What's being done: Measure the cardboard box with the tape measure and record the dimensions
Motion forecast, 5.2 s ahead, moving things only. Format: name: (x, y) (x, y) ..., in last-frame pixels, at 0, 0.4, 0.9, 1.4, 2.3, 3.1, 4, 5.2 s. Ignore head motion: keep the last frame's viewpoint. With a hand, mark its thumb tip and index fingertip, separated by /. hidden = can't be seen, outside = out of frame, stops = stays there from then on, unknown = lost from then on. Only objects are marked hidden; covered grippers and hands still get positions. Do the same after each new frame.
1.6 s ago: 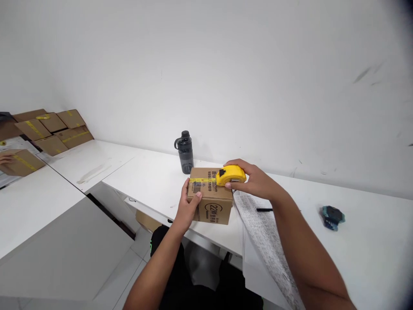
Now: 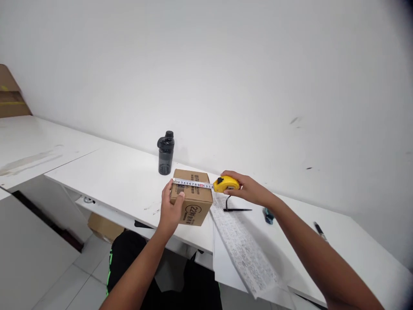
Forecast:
small cardboard box with yellow tape: (192, 196) (192, 197) (192, 202) (195, 181) (192, 175) stops
yellow tape measure: (226, 184) (223, 180) (184, 175) (250, 164) (245, 194) (226, 194) stops
thin black pen: (237, 209) (237, 209) (237, 209) (237, 209) (237, 209) (242, 196) (266, 209) (266, 209)
paper sheets with handwritten notes: (241, 243) (241, 243) (241, 243) (241, 243) (231, 231) stops
left hand: (182, 192)/(172, 180) (181, 190)/(172, 180) (180, 189)/(171, 179) (189, 176)/(175, 164) (230, 199)/(229, 193) (230, 200)/(224, 185) (231, 197)/(227, 190) (226, 194)/(229, 185)
right hand: (227, 191)/(221, 178) (222, 186)/(215, 172) (182, 181)/(179, 163) (236, 176)/(255, 148) (246, 189)/(245, 191) (251, 205)/(250, 206) (246, 204)/(247, 216) (247, 205)/(246, 215)

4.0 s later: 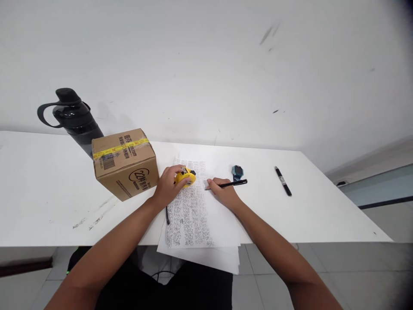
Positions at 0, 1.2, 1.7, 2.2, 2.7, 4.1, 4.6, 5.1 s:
small cardboard box with yellow tape: (126, 164) (126, 164) (126, 164) (126, 164) (126, 164) (126, 164) (126, 164) (129, 184)
yellow tape measure: (186, 177) (182, 179) (181, 180) (181, 178) (181, 179) (180, 186) (80, 180) (88, 163)
thin black pen: (227, 184) (228, 186) (228, 186) (229, 184) (230, 189) (185, 193) stops
left hand: (188, 178)/(184, 171) (182, 177)/(184, 164) (180, 177)/(183, 169) (183, 178)/(183, 169) (184, 178)/(184, 170) (188, 193)/(186, 182) (85, 213)/(52, 180) (94, 182)/(81, 170)
right hand: (208, 180)/(210, 192) (209, 180)/(209, 191) (210, 180)/(210, 191) (213, 178)/(213, 190) (212, 178)/(211, 188) (208, 179)/(208, 164) (71, 157)/(82, 160) (68, 155)/(96, 158)

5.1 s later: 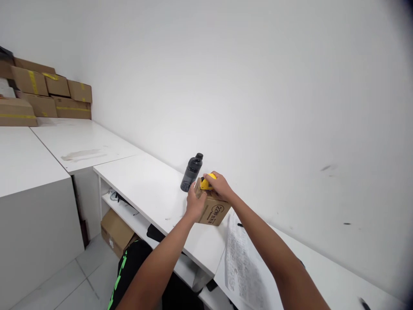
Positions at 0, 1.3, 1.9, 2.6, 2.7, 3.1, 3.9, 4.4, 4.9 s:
small cardboard box with yellow tape: (212, 205) (215, 202) (209, 202) (213, 207) (213, 208) (212, 205) (205, 202) (192, 211) (195, 209)
yellow tape measure: (208, 182) (222, 184) (217, 171) (212, 173) (211, 174) (246, 208) (207, 167) (193, 183) (192, 182)
left hand: (204, 192)/(195, 183) (203, 190)/(200, 182) (214, 197)/(196, 187) (211, 186)/(207, 181) (211, 186)/(207, 182) (210, 186)/(207, 182) (191, 193)/(188, 187) (184, 193)/(179, 191) (185, 192)/(184, 184)
right hand: (206, 175)/(210, 181) (218, 176)/(220, 180) (222, 161)/(215, 169) (206, 169)/(215, 171) (204, 172)/(213, 171) (236, 207)/(246, 209) (203, 169)/(208, 165) (189, 186)/(193, 179) (189, 185)/(191, 175)

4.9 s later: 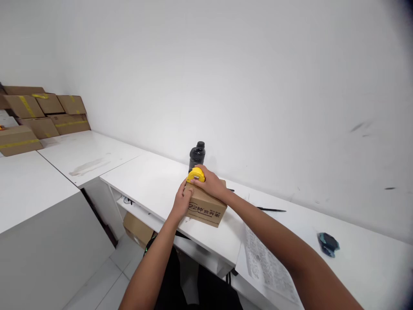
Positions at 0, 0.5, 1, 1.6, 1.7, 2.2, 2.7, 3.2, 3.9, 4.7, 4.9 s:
small cardboard box with yellow tape: (206, 202) (207, 200) (206, 199) (208, 203) (207, 204) (203, 193) (203, 187) stops
yellow tape measure: (196, 177) (236, 188) (241, 192) (215, 181) (202, 178) (227, 186) (262, 203) (259, 209) (253, 200) (255, 203) (255, 204)
thin black pen: (271, 209) (271, 209) (271, 209) (271, 209) (271, 209) (271, 209) (282, 204) (315, 216) (292, 234) (319, 245) (314, 243)
left hand: (191, 188)/(189, 179) (190, 188)/(190, 179) (190, 188)/(190, 179) (190, 188)/(190, 179) (189, 188)/(190, 179) (193, 188)/(186, 177) (268, 199)/(258, 197) (265, 208)/(254, 199) (256, 198)/(249, 185) (258, 199)/(254, 194) (258, 200)/(255, 195)
right hand: (193, 180)/(194, 169) (230, 193)/(229, 181) (240, 199)/(238, 186) (211, 186)/(212, 176) (199, 185)/(201, 174) (221, 194)/(229, 177) (279, 203)/(271, 196) (304, 207)/(304, 207) (284, 232)/(279, 223) (291, 226)/(287, 241) (285, 228)/(293, 246)

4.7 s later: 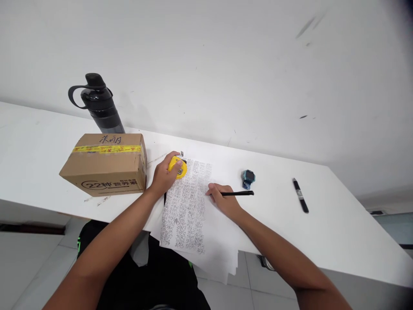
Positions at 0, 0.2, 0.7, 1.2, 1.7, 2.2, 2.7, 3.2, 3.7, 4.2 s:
left hand: (180, 162)/(179, 155) (180, 163)/(180, 157) (182, 164)/(180, 158) (186, 169)/(181, 164) (186, 167)/(181, 164) (187, 169)/(183, 162) (185, 170)/(177, 159) (185, 171)/(176, 159) stops
right hand: (209, 184)/(208, 197) (205, 187)/(211, 200) (205, 189)/(217, 201) (206, 188)/(216, 201) (208, 185)/(214, 200) (207, 187)/(214, 200) (207, 186)/(218, 199) (205, 187)/(219, 198) (209, 184)/(221, 196) (209, 185)/(220, 199)

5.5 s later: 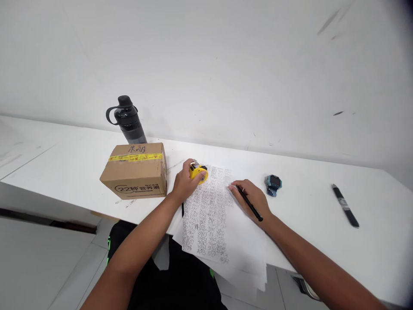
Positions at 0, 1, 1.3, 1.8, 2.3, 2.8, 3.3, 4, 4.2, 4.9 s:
yellow tape measure: (199, 173) (201, 174) (205, 178) (209, 179) stops
thin black pen: (248, 202) (221, 203) (221, 203) (221, 203) (221, 203) hidden hidden hidden hidden hidden
left hand: (203, 173)/(194, 162) (204, 174)/(198, 163) (209, 182)/(207, 172) (213, 185)/(215, 170) (214, 187)/(215, 174) (215, 187)/(212, 178) (215, 187)/(214, 178) (216, 188)/(216, 175) (216, 187)/(215, 175) (215, 188)/(214, 178)
right hand: (232, 187)/(231, 187) (238, 186)/(233, 176) (210, 181)/(212, 174) (224, 172)/(223, 171) (221, 175)/(222, 181) (215, 177)/(216, 183) (217, 177)/(217, 182) (219, 175)/(219, 183) (219, 175)/(218, 184) (220, 176)/(219, 188)

